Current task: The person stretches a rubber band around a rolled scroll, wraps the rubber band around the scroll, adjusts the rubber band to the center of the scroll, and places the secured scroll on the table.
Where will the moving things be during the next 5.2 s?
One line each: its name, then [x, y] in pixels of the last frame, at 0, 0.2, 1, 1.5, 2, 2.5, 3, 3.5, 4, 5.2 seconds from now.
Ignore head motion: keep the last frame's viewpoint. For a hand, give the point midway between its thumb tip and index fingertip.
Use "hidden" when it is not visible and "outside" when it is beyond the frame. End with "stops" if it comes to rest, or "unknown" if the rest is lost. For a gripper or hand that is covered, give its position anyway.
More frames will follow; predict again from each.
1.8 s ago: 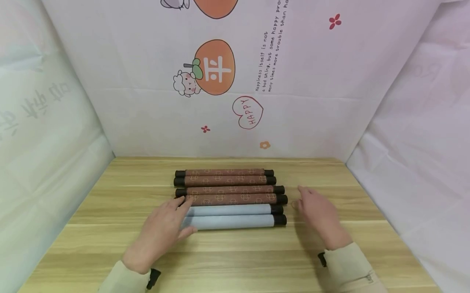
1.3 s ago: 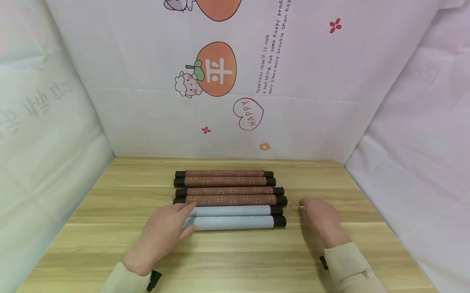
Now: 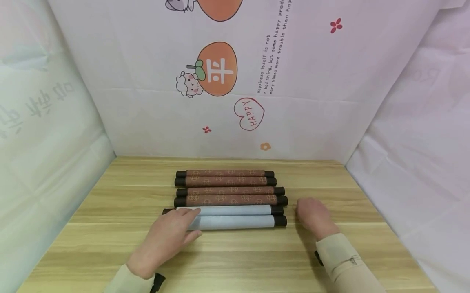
thin tan rubber band: hidden hidden [292, 192] [294, 191] [281, 199] [260, 217] [245, 227] [241, 224] [238, 220] [266, 214]
left hand: [205, 221] [205, 220] [207, 219] [211, 219] [221, 218] [236, 217] [244, 214] [242, 213] [241, 213] [247, 218]
right hand: [303, 212] [306, 210] [305, 191] [305, 189] [286, 193] [258, 206] [242, 218] [241, 217] [250, 226] [268, 205]

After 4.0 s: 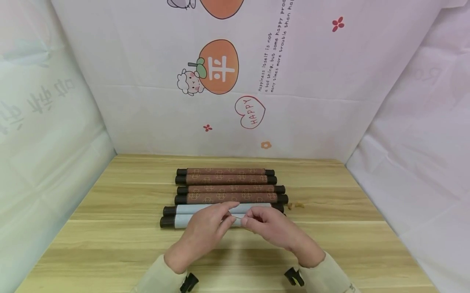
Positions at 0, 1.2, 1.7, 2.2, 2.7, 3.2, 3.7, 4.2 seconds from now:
thin tan rubber band: [239, 218] [267, 212] [269, 212] [270, 213] stops
left hand: [242, 211] [247, 216] [249, 215] [248, 216] [245, 217] [246, 225] [248, 229] [248, 230]
right hand: [251, 224] [269, 204] [272, 202] [273, 203] stops

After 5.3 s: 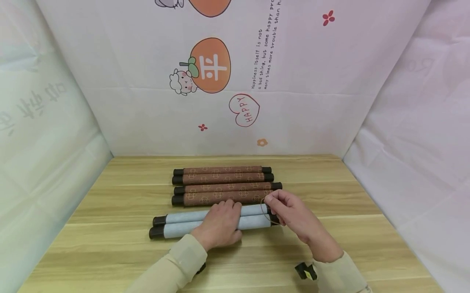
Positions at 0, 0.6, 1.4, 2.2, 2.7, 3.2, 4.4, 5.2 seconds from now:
light blue rolled scroll: [217, 221] [213, 222] [207, 221] [199, 224] [202, 226] [203, 226] [207, 228] [207, 229]
thin tan rubber band: [269, 211] [268, 211] [269, 210] [273, 199] [271, 200] hidden [256, 203] [255, 206]
right hand: [271, 201] [271, 201] [271, 201] [276, 191] [273, 190] [266, 197] [263, 203] [262, 208]

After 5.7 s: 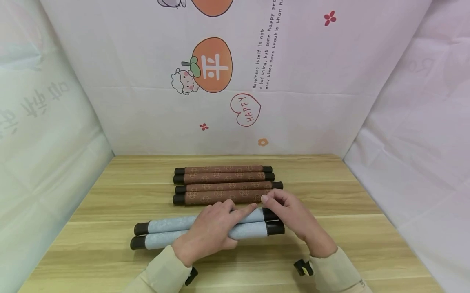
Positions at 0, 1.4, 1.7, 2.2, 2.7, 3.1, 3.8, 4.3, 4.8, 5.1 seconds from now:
light blue rolled scroll: [209, 227] [205, 228] [203, 227] [199, 226] [200, 226] [201, 226] [202, 228] [203, 229] [200, 226] [199, 225]
thin tan rubber band: [261, 203] [278, 200] [277, 197] [271, 201] [260, 207] [255, 209] [254, 218] [255, 221] [252, 217] [248, 214]
left hand: [251, 222] [249, 224] [246, 223] [241, 219] [242, 218] [244, 219] [249, 223] [248, 223] [243, 217] [241, 214]
right hand: [269, 203] [277, 189] [276, 191] [274, 197] [262, 206] [256, 208] [254, 212] [256, 219] [259, 216] [255, 215]

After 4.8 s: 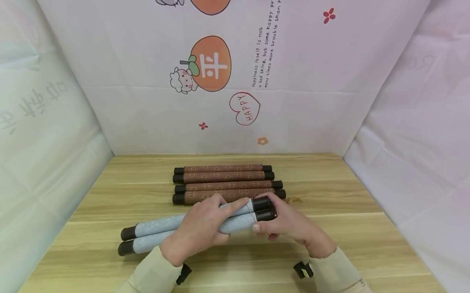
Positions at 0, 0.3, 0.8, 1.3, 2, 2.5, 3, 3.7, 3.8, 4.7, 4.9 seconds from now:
light blue rolled scroll: [200, 225] [198, 225] [195, 224] [192, 225] [191, 225] [191, 225] [193, 224] [187, 223] [187, 222] [184, 216] [184, 214]
thin tan rubber band: [251, 216] [248, 213] [244, 207] [243, 207] [242, 207] [241, 207] [241, 209] [243, 217] stops
left hand: [242, 216] [241, 213] [238, 208] [235, 205] [234, 204] [234, 204] [235, 204] [228, 201] [227, 200] [221, 191] [222, 189]
right hand: [259, 215] [255, 214] [251, 214] [247, 228] [245, 226] [245, 225] [246, 233] [256, 251] [258, 254] [268, 252] [273, 246]

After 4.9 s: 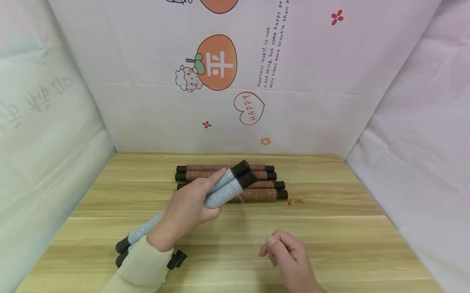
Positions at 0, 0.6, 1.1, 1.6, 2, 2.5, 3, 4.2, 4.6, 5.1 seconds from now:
light blue rolled scroll: [187, 212] [194, 211] [199, 211] [202, 210] [204, 211] [199, 215] [197, 218] [190, 221] [187, 222] [186, 221]
thin tan rubber band: [248, 216] [250, 205] [247, 198] [248, 200] [267, 220] [272, 222] [266, 222] [256, 222] [253, 223] [251, 223]
left hand: [226, 189] [232, 192] [236, 196] [236, 197] [238, 201] [237, 208] [238, 214] [238, 225] [237, 223] [237, 217]
right hand: [276, 246] [281, 225] [277, 202] [274, 204] [281, 196] [281, 198] [268, 195] [254, 205] [249, 206] [248, 208]

